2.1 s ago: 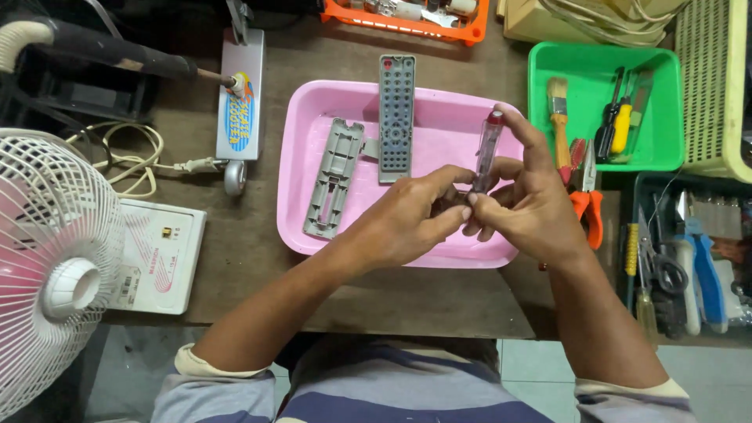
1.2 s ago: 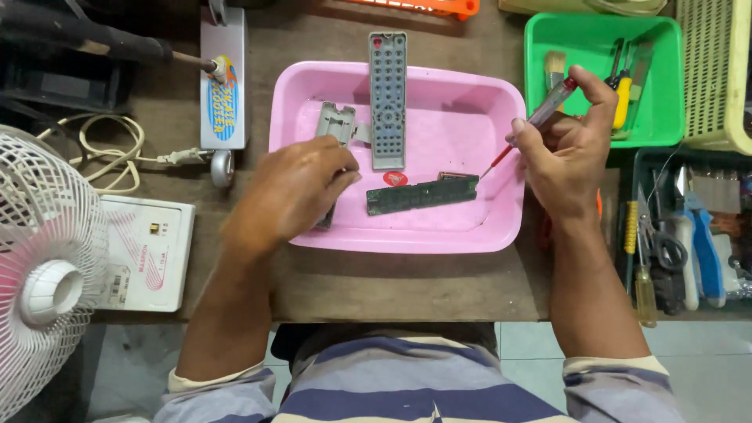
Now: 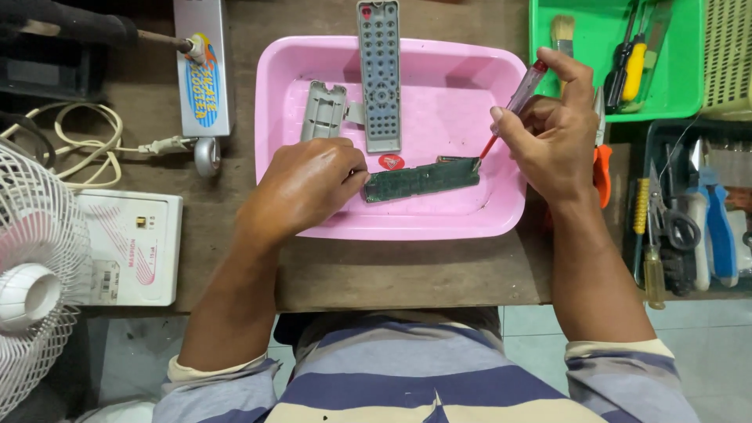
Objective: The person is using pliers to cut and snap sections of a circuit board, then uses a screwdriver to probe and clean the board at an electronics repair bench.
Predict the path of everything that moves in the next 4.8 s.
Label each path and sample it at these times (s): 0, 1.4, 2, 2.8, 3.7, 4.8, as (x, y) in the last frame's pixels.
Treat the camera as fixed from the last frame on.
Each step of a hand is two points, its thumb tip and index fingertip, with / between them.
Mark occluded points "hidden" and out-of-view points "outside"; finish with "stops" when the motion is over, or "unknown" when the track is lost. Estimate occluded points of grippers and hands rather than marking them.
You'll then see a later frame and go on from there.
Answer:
clear tester screwdriver with red cap and shaft: (515, 106) (475, 120) (471, 120) (439, 129) (415, 138) (457, 126)
left hand: (358, 170)/(339, 187) (354, 172)/(341, 186) (357, 172)/(342, 186) (363, 172)/(342, 188) (366, 174)/(349, 189) (381, 164)/(365, 169)
right hand: (496, 112)/(542, 56) (457, 129)/(509, 69) (452, 126)/(502, 67) (416, 142)/(465, 85) (396, 148)/(440, 97) (438, 132)/(491, 86)

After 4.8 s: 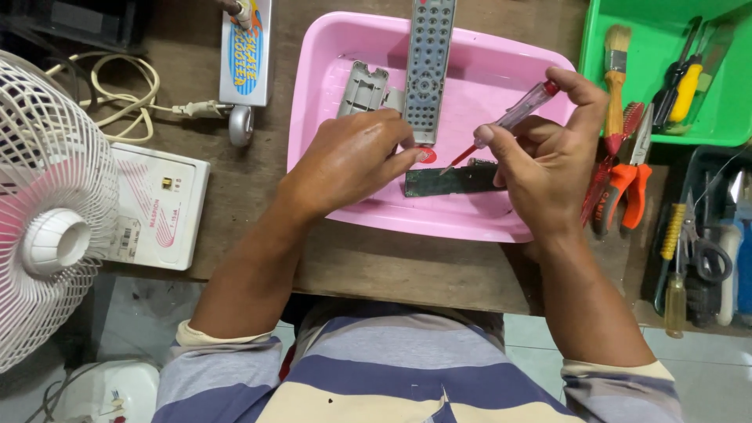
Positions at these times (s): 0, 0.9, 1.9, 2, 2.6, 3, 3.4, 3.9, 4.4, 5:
clear tester screwdriver with red cap and shaft: (504, 122) (575, 114) (525, 120) (526, 119) (525, 119) (519, 122) (518, 124) (517, 126) (532, 123) (528, 126)
long green circuit board: (461, 180) (463, 93) (454, 91) (455, 91) (463, 91) (459, 93) (460, 94) stops
left hand: (417, 152)/(398, 156) (440, 145)/(426, 145) (439, 145)/(425, 147) (439, 145)/(425, 147) (441, 152)/(423, 150) stops
right hand: (483, 126)/(548, 84) (562, 107)/(653, 78) (507, 120)/(574, 80) (509, 117)/(582, 79) (511, 117)/(581, 82) (507, 116)/(575, 85) (504, 121)/(572, 89) (501, 122)/(572, 91) (510, 118)/(589, 90) (510, 121)/(586, 94)

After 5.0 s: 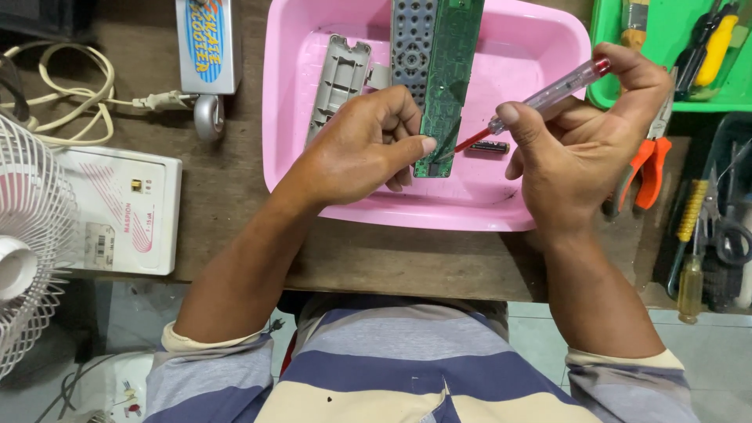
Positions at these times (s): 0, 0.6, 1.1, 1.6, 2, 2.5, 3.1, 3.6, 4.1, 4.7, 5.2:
clear tester screwdriver with red cap and shaft: (529, 107) (533, 108) (531, 109) (531, 110) (541, 95) (535, 117) (514, 113) (504, 114) (502, 118) (504, 117) (510, 116)
long green circuit board: (449, 79) (440, 79) (440, 81) (438, 80) (443, 74) (439, 74) (433, 74) (436, 76) stops
left hand: (434, 142)/(413, 142) (429, 137)/(407, 139) (428, 137)/(408, 140) (425, 136)/(406, 139) (424, 143)/(411, 145) (418, 142)/(407, 140) stops
right hand: (509, 101)/(598, 66) (515, 99)/(602, 64) (508, 102)/(597, 61) (511, 101)/(600, 61) (518, 91)/(611, 51) (509, 124)/(584, 70) (494, 122)/(559, 76) (487, 120)/(546, 69) (481, 124)/(543, 73) (484, 118)/(548, 72) (487, 116)/(553, 72)

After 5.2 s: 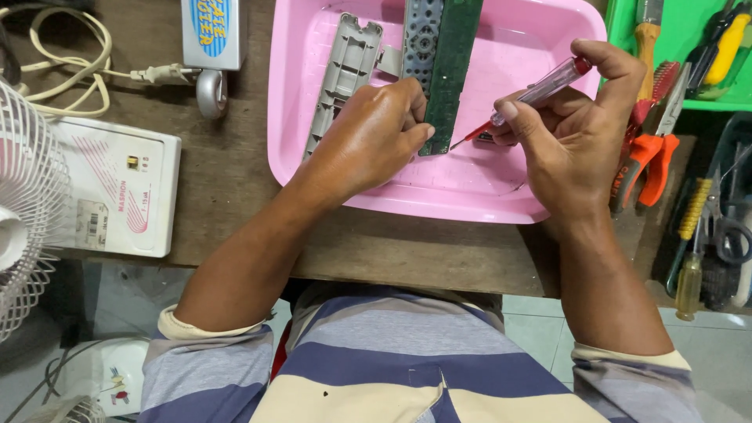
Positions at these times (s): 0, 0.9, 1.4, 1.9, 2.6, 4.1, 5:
clear tester screwdriver with red cap and shaft: (526, 101) (515, 107) (514, 110) (506, 112) (509, 110) (546, 94) (554, 96)
long green circuit board: (451, 63) (454, 71) (454, 74) (454, 75) (454, 75) (456, 85) (464, 93)
gray remote front shell with keypad: (421, 28) (421, 28) (421, 28) (421, 28) (421, 28) (421, 28) (426, 2)
left hand: (428, 129)/(417, 126) (432, 132)/(423, 139) (428, 134)/(424, 137) (426, 135)/(423, 138) (425, 134)/(422, 137) (433, 129)/(427, 132) (462, 37)/outside
right hand: (502, 101)/(575, 56) (491, 112)/(562, 62) (492, 113)/(562, 66) (486, 118)/(555, 70) (488, 117)/(558, 70) (518, 100)/(604, 51) (526, 107)/(610, 61)

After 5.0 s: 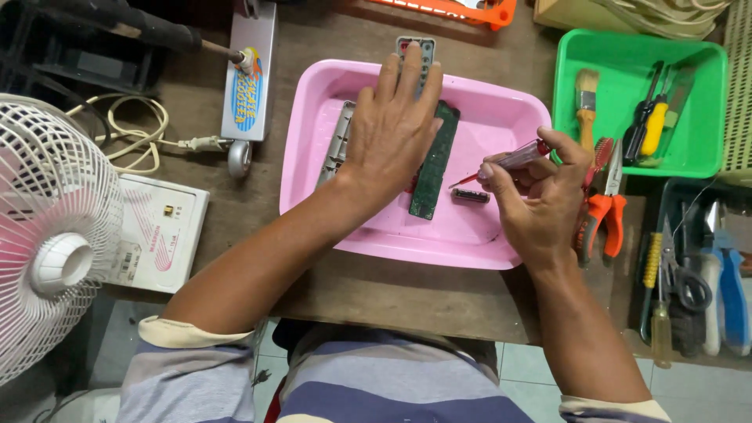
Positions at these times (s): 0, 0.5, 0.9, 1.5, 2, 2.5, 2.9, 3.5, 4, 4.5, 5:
clear tester screwdriver with red cap and shaft: (505, 163) (507, 162) (509, 160) (534, 153) (533, 160) (531, 162) (522, 162) (497, 165) (494, 160) (489, 162) (487, 163)
long green circuit board: (436, 161) (436, 161) (432, 161) (435, 160) (439, 161) (454, 123) (447, 116) (436, 120) stops
left hand: (436, 119)/(436, 64) (416, 133)/(438, 121) (404, 196)/(435, 160) (434, 193)/(420, 167) (426, 177)/(429, 119) (434, 141)/(439, 125) (428, 141)/(428, 128) (413, 140)/(414, 126) stops
right hand: (486, 171)/(540, 138) (488, 171)/(541, 137) (490, 164)/(548, 123) (518, 160)/(583, 126) (516, 165)/(581, 128) (517, 166)/(587, 130) (510, 168)/(574, 130) (487, 174)/(545, 133) (485, 168)/(535, 132) (476, 172)/(526, 133) (469, 173)/(516, 136)

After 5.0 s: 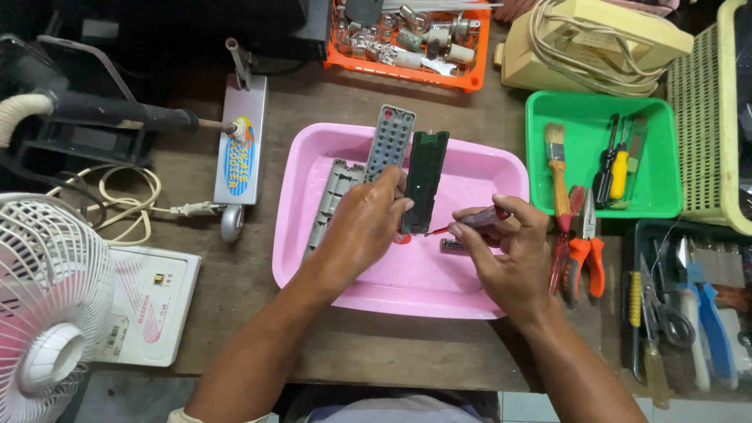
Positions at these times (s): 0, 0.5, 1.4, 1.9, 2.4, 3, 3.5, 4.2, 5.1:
clear tester screwdriver with red cap and shaft: (472, 221) (477, 222) (473, 225) (464, 227) (461, 229) (460, 231) (460, 231) (493, 224) (596, 199)
left hand: (405, 201)/(405, 185) (409, 203)/(410, 188) (407, 203)/(410, 186) (408, 207)/(407, 191) (410, 207)/(404, 204) (412, 208)/(404, 205) (410, 207)/(405, 204) (408, 205)/(403, 201) (409, 198)/(406, 195)
right hand: (456, 230)/(498, 197) (466, 229)/(508, 195) (459, 229)/(506, 198) (455, 234)/(499, 202) (450, 235)/(492, 212) (451, 237)/(490, 214) (448, 239)/(490, 215) (483, 226)/(531, 200) (599, 186)/(653, 151)

